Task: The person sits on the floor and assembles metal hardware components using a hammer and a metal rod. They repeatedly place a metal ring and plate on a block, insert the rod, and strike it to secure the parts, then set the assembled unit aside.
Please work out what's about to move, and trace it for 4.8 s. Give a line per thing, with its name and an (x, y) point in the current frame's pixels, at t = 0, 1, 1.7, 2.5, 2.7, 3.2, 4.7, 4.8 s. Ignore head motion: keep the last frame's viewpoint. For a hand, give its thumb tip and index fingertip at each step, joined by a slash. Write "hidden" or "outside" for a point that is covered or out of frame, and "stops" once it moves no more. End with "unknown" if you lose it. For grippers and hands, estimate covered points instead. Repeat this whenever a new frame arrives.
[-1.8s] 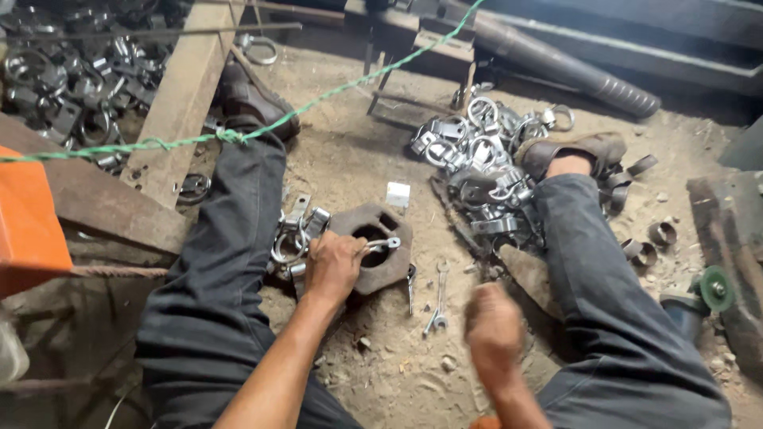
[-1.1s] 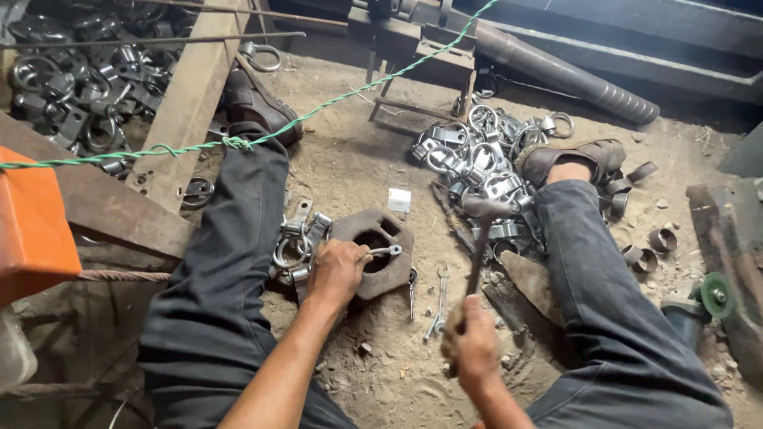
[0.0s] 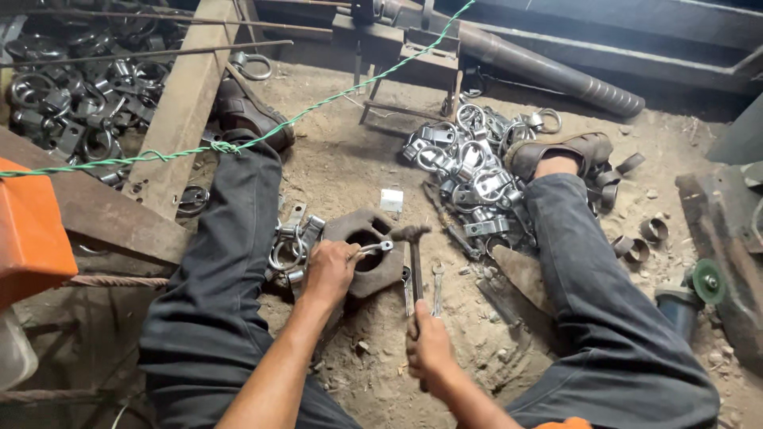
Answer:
hammer: (416, 268) (502, 265) (514, 242) (536, 250) (530, 260) (458, 288) (488, 272) (478, 252)
U-shaped metal ring: (370, 248) (369, 250) (405, 289) (365, 253) (374, 255) (372, 254) (404, 280) (414, 284)
left hand: (361, 255)/(359, 256) (360, 256)/(358, 254) (397, 272)/(404, 272) (366, 255)/(364, 252) (367, 258)/(364, 256) (365, 257)/(361, 253) (380, 262)/(391, 263) (392, 268)/(403, 270)
right hand: (425, 301)/(420, 334) (474, 284)/(456, 309) (433, 284)/(429, 290) (456, 278)/(450, 296) (453, 280)/(446, 299) (422, 303)/(414, 335) (472, 288)/(478, 276) (460, 282)/(454, 272)

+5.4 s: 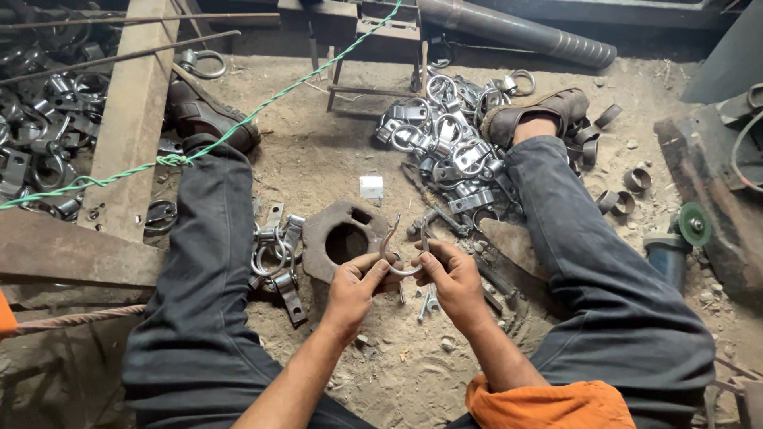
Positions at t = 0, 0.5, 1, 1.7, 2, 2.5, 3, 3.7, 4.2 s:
U-shaped metal ring: (404, 267) (406, 268) (393, 278) (381, 279) (382, 280) (396, 287) (402, 287) (401, 286) (391, 270)
left hand: (385, 263)/(395, 258) (388, 265)/(397, 262) (378, 257)/(376, 240) (370, 253)/(374, 255) (371, 255)/(376, 256) (380, 262)/(376, 251) (387, 276)/(393, 278) (385, 275)/(391, 273) (374, 258)/(379, 252)
right hand: (423, 257)/(417, 246) (425, 256)/(418, 246) (405, 275)/(401, 262) (383, 300)/(382, 283) (383, 300)/(384, 286) (411, 268)/(407, 265) (419, 266)/(414, 263) (419, 265)/(414, 262) (431, 256)/(423, 253)

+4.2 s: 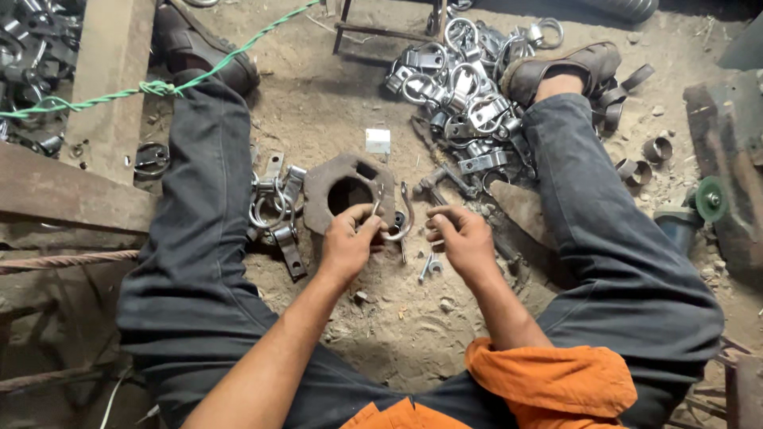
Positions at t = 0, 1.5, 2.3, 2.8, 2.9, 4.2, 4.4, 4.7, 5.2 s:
U-shaped metal ring: (395, 230) (367, 204) (400, 293) (408, 288) (405, 283) (381, 257) stops
metal plate with rolled end: (402, 241) (426, 194) (442, 237) (442, 233) (435, 218) (353, 190) (349, 193) stops
steel bolt: (424, 269) (424, 269) (424, 269) (424, 269) (424, 269) (405, 224) stops
left hand: (377, 217)/(382, 212) (357, 209)/(363, 204) (413, 249)/(421, 261) (422, 252)/(424, 249) (412, 244)/(416, 248) (368, 209)/(383, 221) stops
right hand: (436, 218)/(428, 215) (469, 195)/(459, 189) (441, 204)/(435, 214) (436, 207)/(435, 202) (456, 195)/(451, 202) (422, 236)/(420, 235) (421, 237)/(421, 232) (421, 239)/(422, 227) (423, 236)/(424, 225)

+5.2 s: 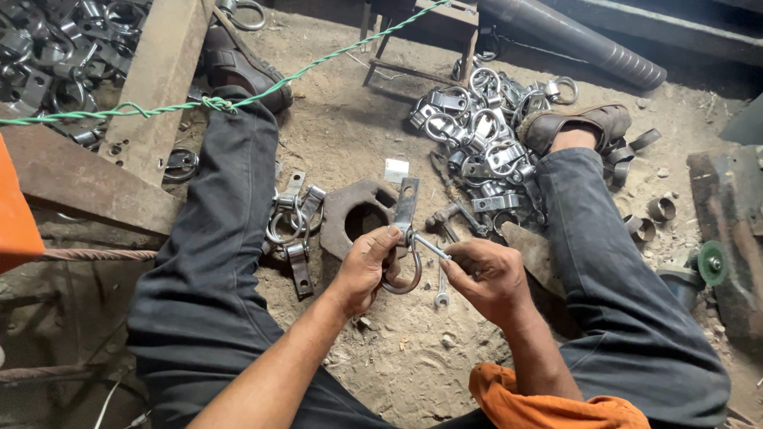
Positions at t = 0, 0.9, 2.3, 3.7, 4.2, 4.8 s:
U-shaped metal ring: (403, 279) (409, 287) (424, 267) (409, 270) (411, 275) (422, 288)
metal plate with rolled end: (405, 206) (420, 218) (404, 214) (408, 215) (413, 221) (426, 224)
steel bolt: (432, 247) (435, 252) (415, 240) (412, 243) (416, 250) (424, 253)
left hand: (395, 229)/(407, 243) (409, 242)/(418, 252) (399, 235)/(418, 245) (409, 237)/(409, 244) (420, 252)/(411, 248) (423, 251)/(427, 258)
right hand: (445, 264)/(447, 253) (444, 262)/(445, 248) (416, 271)/(406, 253) (437, 263)/(438, 248) (438, 244)/(442, 239) (442, 265)/(442, 253)

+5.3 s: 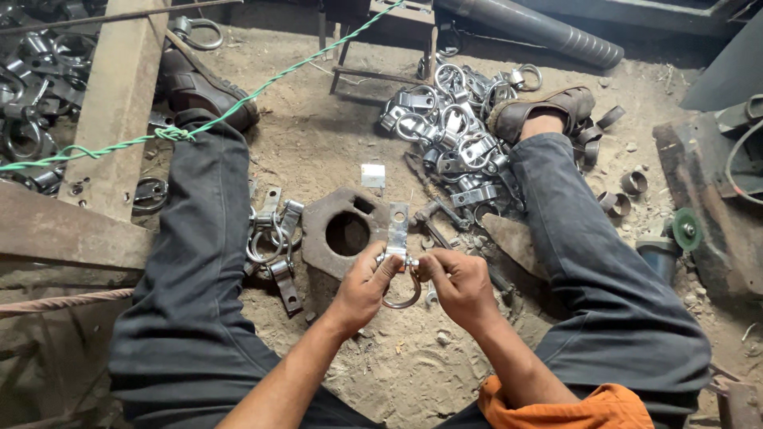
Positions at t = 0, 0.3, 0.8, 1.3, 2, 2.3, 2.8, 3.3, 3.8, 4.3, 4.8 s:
U-shaped metal ring: (403, 294) (402, 293) (401, 292) (397, 285) (384, 282) (378, 284) (389, 303) (386, 314) (370, 262) (387, 308) (376, 327)
metal plate with rolled end: (398, 229) (397, 228) (395, 227) (385, 224) (371, 223) (367, 221) (395, 231) (404, 249) (349, 208) (395, 235) (404, 274)
small steel wrench: (432, 297) (432, 297) (432, 297) (432, 297) (416, 281) (362, 320) hidden hidden hidden hidden hidden
steel bolt: (399, 260) (399, 259) (398, 257) (393, 251) (380, 251) (374, 251) (388, 259) (392, 274) (390, 269) (387, 264) (396, 290)
small steel nut: (414, 262) (413, 261) (410, 259) (404, 253) (390, 252) (383, 250) (391, 259) (396, 275) (394, 270) (391, 265) (399, 292)
left hand: (398, 257)/(406, 260) (397, 254)/(405, 261) (395, 253)/(404, 258) (386, 243)/(398, 251) (374, 242)/(384, 252) (361, 237)/(379, 249) (364, 239)/(369, 267) (383, 251)/(393, 271) (363, 242)/(358, 242) (372, 240)/(383, 267) (395, 268)/(404, 291)
right hand: (423, 258)/(418, 257) (440, 253)/(421, 257) (428, 263)/(419, 256) (432, 276)/(446, 277) (430, 283)/(435, 283) (458, 239)/(443, 236) (426, 266)/(425, 258) (430, 268)/(432, 269) (432, 255)/(422, 281) (423, 275)/(418, 264) (428, 282)/(431, 268)

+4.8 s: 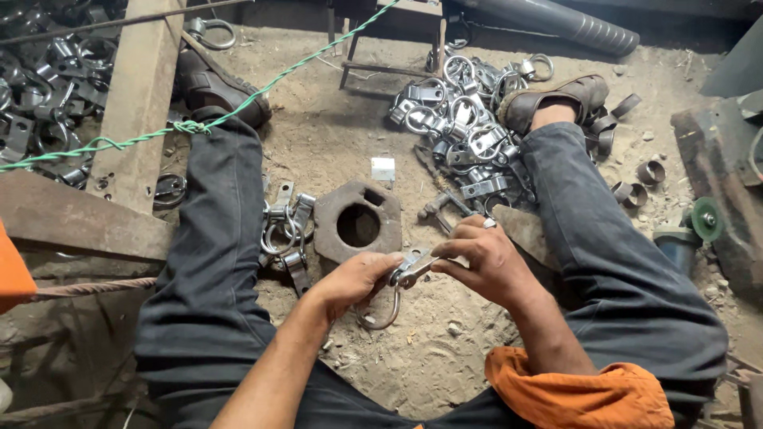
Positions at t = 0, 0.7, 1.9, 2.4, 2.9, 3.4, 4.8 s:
U-shaped metal ring: (383, 315) (371, 257) (375, 278) (369, 300) (378, 280) (375, 299) (368, 267)
metal plate with rolled end: (410, 262) (359, 197) (370, 216) (390, 247) (380, 220) (395, 245) (365, 210)
small steel wrench: (429, 261) (380, 262) (357, 267) (379, 265) (374, 258) (382, 261) (372, 259)
steel bolt: (402, 278) (370, 232) (373, 246) (383, 266) (385, 266) (387, 267) hidden
small steel nut: (405, 280) (380, 233) (379, 248) (387, 266) (388, 267) (389, 268) hidden
left hand: (401, 256)/(410, 279) (362, 230)/(359, 225) (350, 223)/(365, 247) (374, 235)/(376, 262) (364, 231)/(370, 250) (376, 236)/(379, 263) (346, 231)/(351, 255)
right hand: (433, 269)/(436, 255) (406, 259)/(403, 286) (401, 264)/(418, 274) (411, 264)/(413, 258) (401, 263)/(396, 289) (403, 273)/(412, 264) (397, 266)/(405, 294)

